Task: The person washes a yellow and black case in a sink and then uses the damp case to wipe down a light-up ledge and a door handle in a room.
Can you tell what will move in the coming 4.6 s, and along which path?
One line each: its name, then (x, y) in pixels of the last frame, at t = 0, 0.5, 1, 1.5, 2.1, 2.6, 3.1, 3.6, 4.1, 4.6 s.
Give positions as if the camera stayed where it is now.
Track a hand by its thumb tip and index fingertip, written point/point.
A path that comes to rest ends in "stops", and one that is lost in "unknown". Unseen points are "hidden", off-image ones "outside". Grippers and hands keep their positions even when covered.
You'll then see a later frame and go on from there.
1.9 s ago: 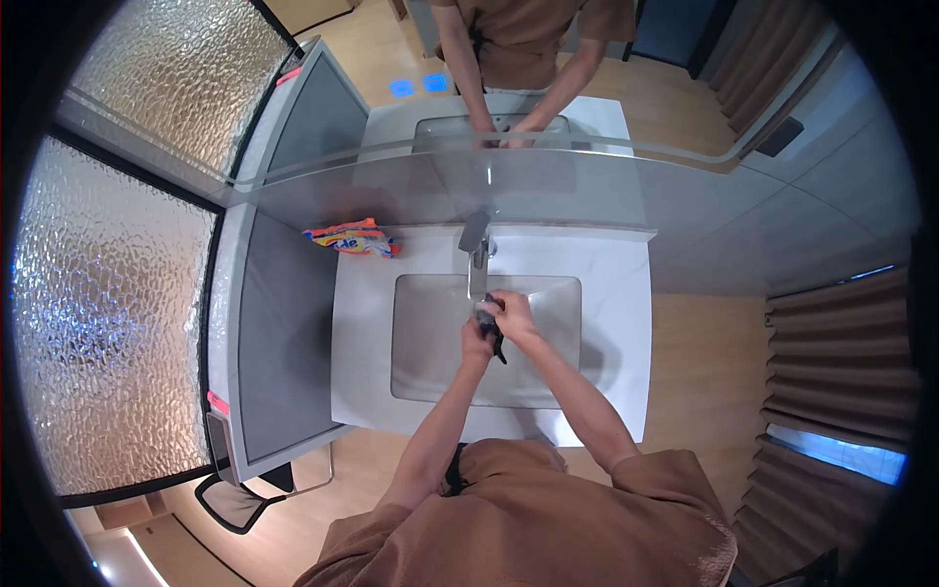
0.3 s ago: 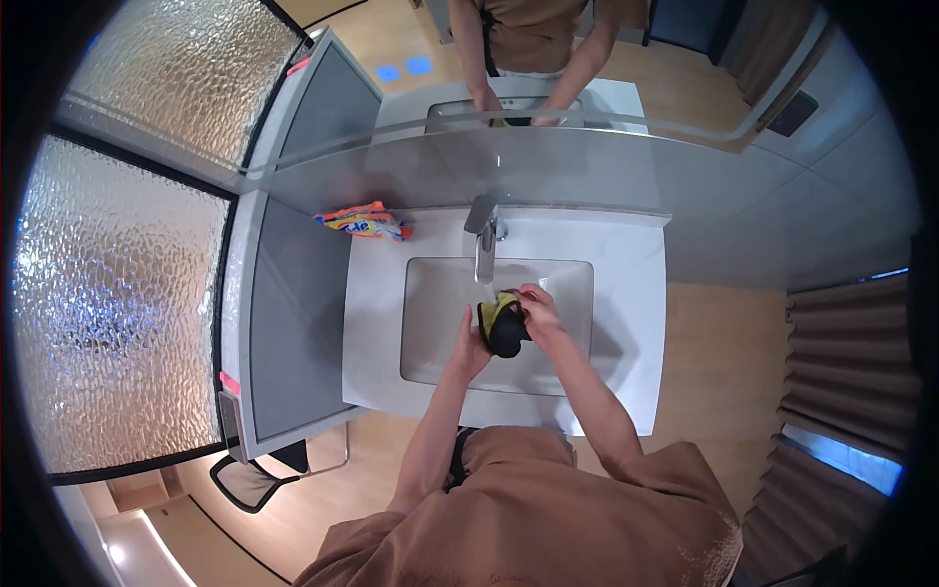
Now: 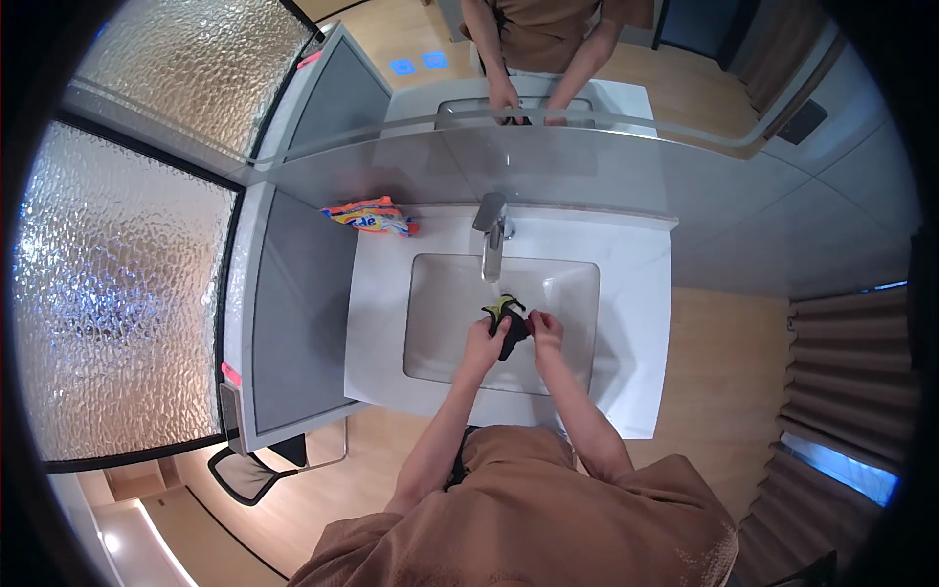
yellow and black cloth: (508, 323) (500, 328) (506, 309) (497, 303) (500, 315) (489, 323) (498, 333) (493, 319) (490, 308) (462, 332)
left hand: (510, 318)/(502, 329) (489, 304)/(490, 305) (486, 294)/(495, 298) (489, 305)/(485, 295) (494, 314)/(493, 308) (482, 302)/(479, 316) (504, 301)/(495, 316) (469, 299)/(468, 312) (415, 296)/(439, 288) (418, 313)/(434, 290)
right hand: (528, 313)/(531, 312) (523, 291)/(504, 302) (536, 290)/(504, 295) (509, 295)/(510, 288) (506, 298)/(513, 302) (498, 306)/(507, 310) (510, 305)/(506, 306) (504, 303)/(489, 299) (534, 281)/(507, 278) (513, 325)/(495, 322)

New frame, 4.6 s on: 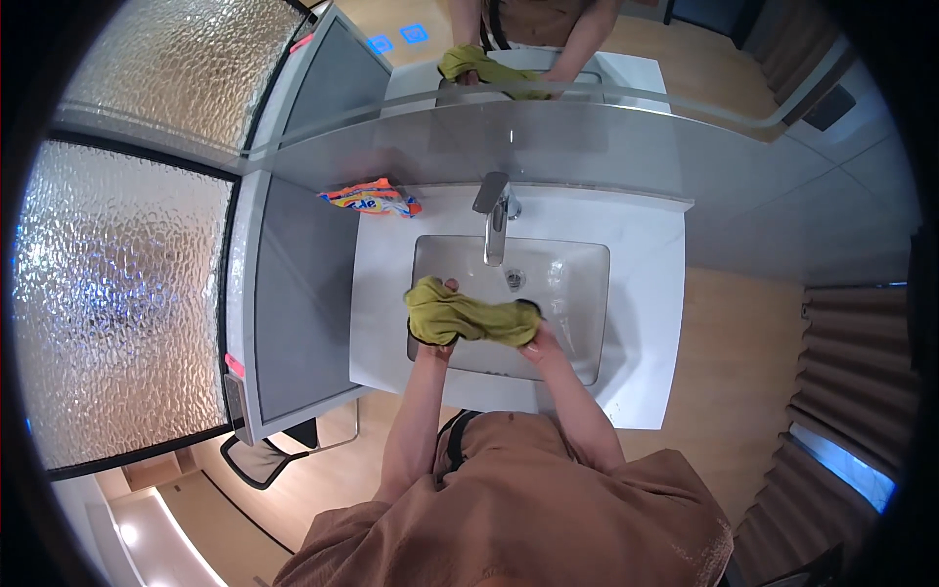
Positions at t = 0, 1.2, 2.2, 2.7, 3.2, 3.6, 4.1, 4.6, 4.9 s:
yellow and black cloth: (471, 316) (492, 299) (516, 325) (507, 291) (537, 280) (551, 276) (457, 284) (449, 305) (469, 313)
left hand: (423, 296)/(441, 272) (435, 294)/(458, 290) (448, 307)/(445, 301) (442, 289)/(445, 285) (479, 281)/(478, 259) (495, 283)/(493, 255) (408, 302)/(402, 261) (426, 319)/(431, 283) (449, 315)/(461, 286)
right hand: (525, 308)/(507, 304) (553, 264)/(558, 274) (576, 286)/(582, 289) (579, 265)/(579, 264) (607, 273)/(604, 260) (613, 286)/(610, 274) (527, 287)/(529, 271) (544, 280)/(540, 280) (504, 222)/(496, 202)

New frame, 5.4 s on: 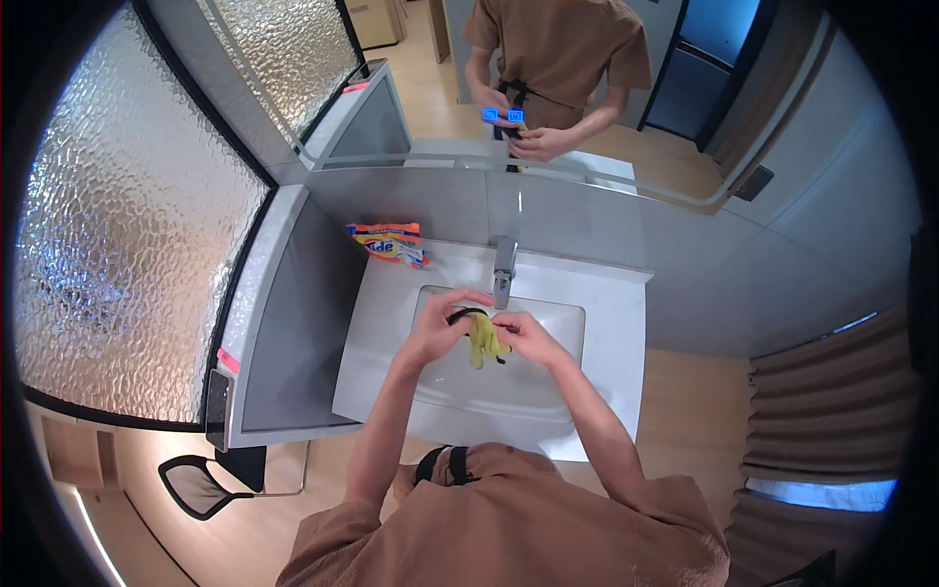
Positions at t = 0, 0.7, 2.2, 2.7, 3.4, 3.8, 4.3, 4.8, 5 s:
yellow and black cloth: (483, 336) (513, 313) (481, 349) (482, 366) (478, 343) (474, 322) (472, 325) (488, 302) (511, 313)
left hand: (468, 324)/(488, 304) (460, 308)/(457, 304) (475, 355)/(469, 359) (480, 368)/(474, 365) (466, 326)/(459, 323) (473, 319)/(468, 318) (470, 310)/(467, 303) (491, 300)/(487, 298) (503, 305)/(498, 307)
right hand: (495, 331)/(489, 324) (549, 280)/(556, 278) (483, 362)/(484, 356) (496, 357)/(501, 344) (485, 316)/(499, 310) (480, 330)/(485, 321) (492, 335)/(491, 299) (458, 325)/(473, 296) (478, 312)/(483, 301)

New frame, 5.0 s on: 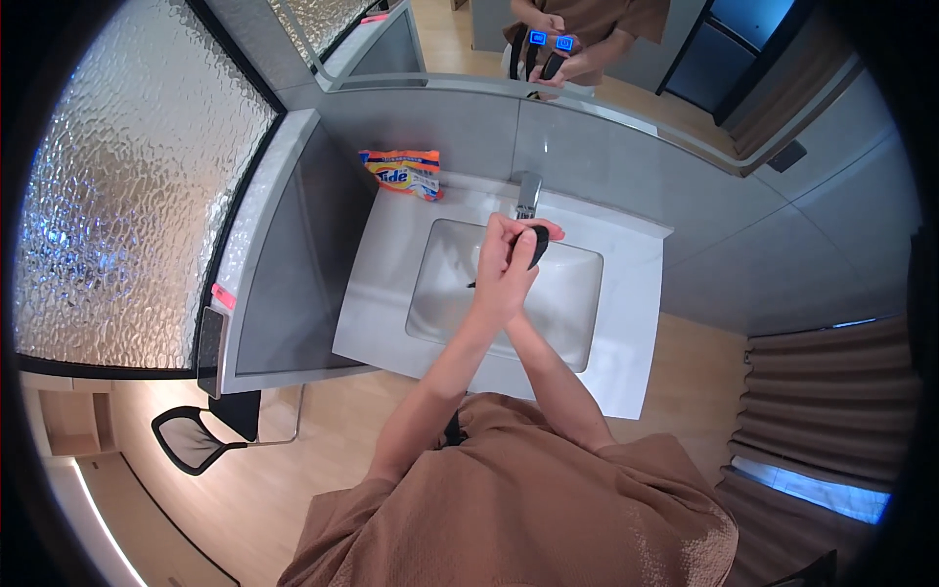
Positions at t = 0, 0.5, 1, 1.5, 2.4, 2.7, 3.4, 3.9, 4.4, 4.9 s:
yellow and black cloth: (533, 247) (484, 261) (475, 289) (491, 291) (511, 282) (511, 294) (533, 291) (516, 304) (528, 311) (528, 320)
left hand: (531, 233)/(525, 235) (441, 230)/(446, 231) (427, 267)/(440, 264) (468, 299)/(452, 254) (496, 251)/(494, 249) (492, 284)/(496, 279) (524, 318)/(509, 288) (521, 295)/(528, 316) (541, 310)/(540, 324) (516, 315)/(512, 314)
right hand: (494, 246)/(499, 236) (496, 264)/(500, 264) (495, 297)/(490, 278) (505, 303)/(489, 272) (552, 297)/(524, 270) (527, 300)/(532, 280) (534, 276)/(539, 293) (545, 301)/(542, 275) (535, 296)/(525, 281) (532, 330)/(529, 329)

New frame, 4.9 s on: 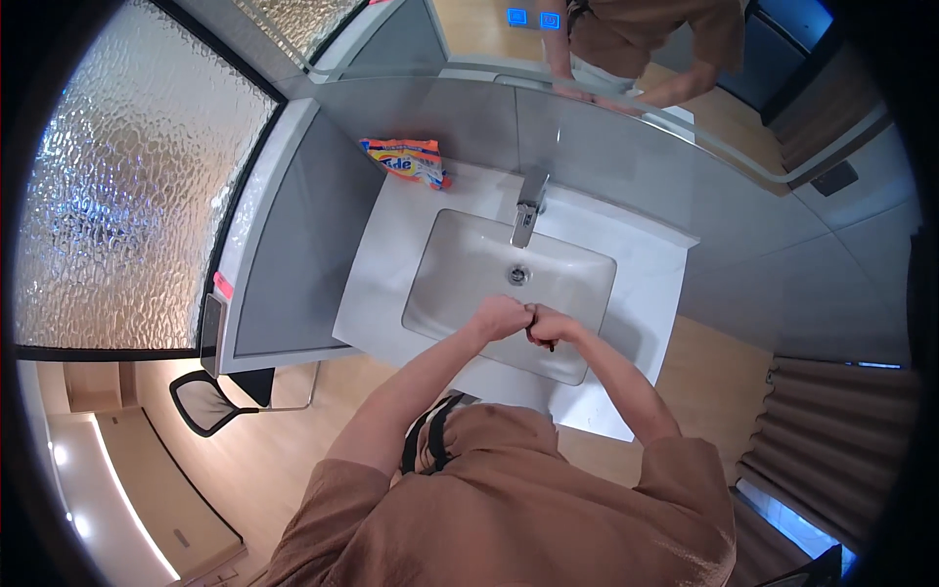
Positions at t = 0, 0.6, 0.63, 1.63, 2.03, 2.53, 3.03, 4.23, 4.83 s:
yellow and black cloth: (533, 323) (525, 317) (527, 318) (543, 303) (509, 307) (532, 339) (525, 315) (513, 335) (492, 345)
left hand: (520, 316)/(517, 315) (530, 312)/(523, 349) (535, 313)/(525, 353) (540, 329)/(530, 324) (506, 314)/(495, 341) (518, 357)/(508, 374) (524, 316)/(520, 316) (507, 336)/(504, 324) (498, 337)/(489, 330)
right hand: (536, 333)/(534, 332) (571, 302)/(550, 285) (576, 300)/(548, 285) (556, 287)/(558, 288) (551, 320)/(549, 303) (517, 308)/(529, 311) (530, 310)/(534, 311) (521, 351)/(540, 343) (492, 367)/(503, 354)

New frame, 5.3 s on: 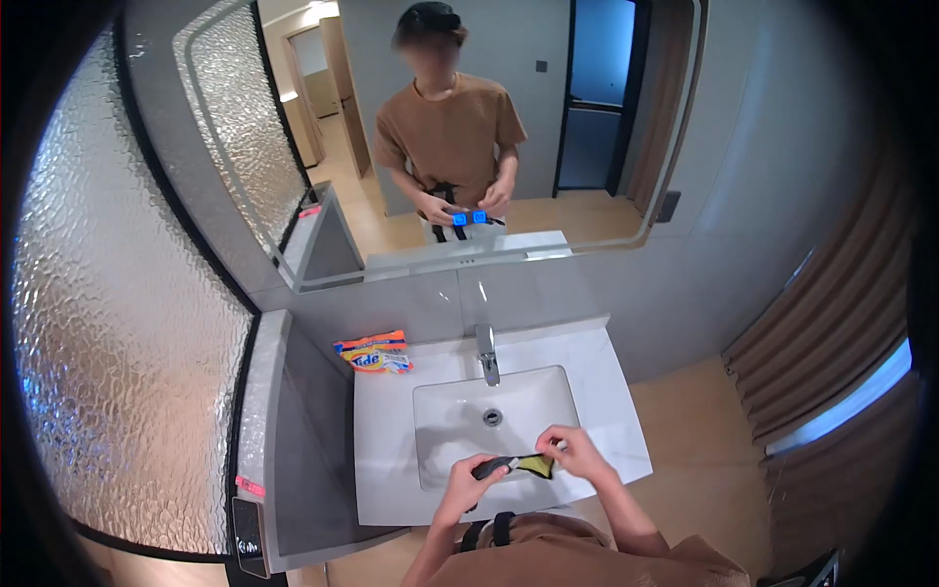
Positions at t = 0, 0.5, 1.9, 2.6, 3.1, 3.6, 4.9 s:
yellow and black cloth: (515, 467) (547, 471) (688, 459) (675, 460) (630, 344) (595, 429) (600, 471)
left hand: (505, 470)/(500, 463) (532, 478)/(526, 466) (663, 461)/(657, 444) (600, 475)/(600, 467) (575, 359)/(572, 354) (558, 466)/(561, 458) (606, 475)/(590, 455)
right hand: (536, 454)/(536, 441) (563, 477)/(573, 468) (707, 456)/(704, 445) (704, 443)/(707, 436) (662, 343)/(666, 336) (640, 442)/(641, 438) (609, 484)/(602, 460)

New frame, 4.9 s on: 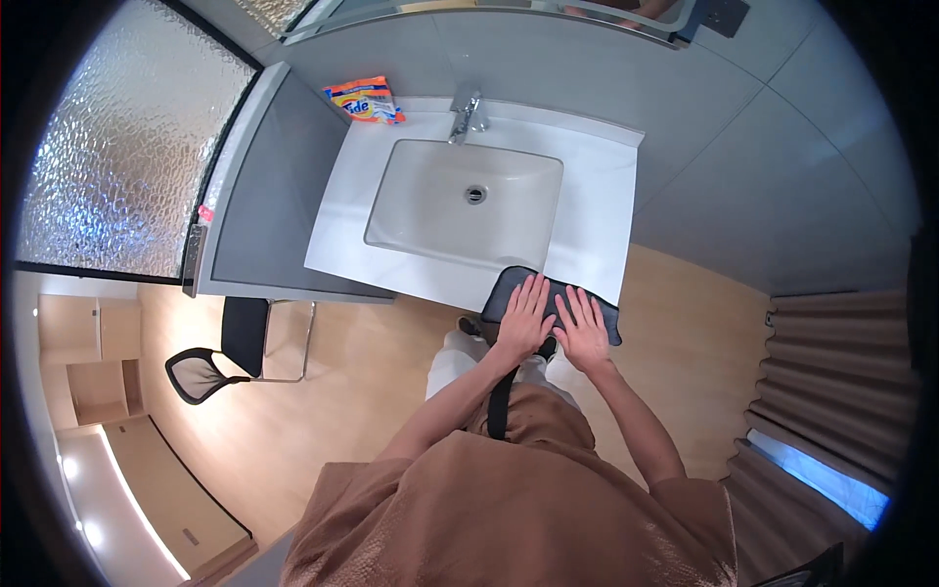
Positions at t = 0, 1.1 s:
yellow and black cloth: (552, 308) (361, 256)
left hand: (555, 316)/(546, 280) (356, 251)/(342, 229)
right hand: (556, 330)/(560, 296) (358, 262)/(355, 236)

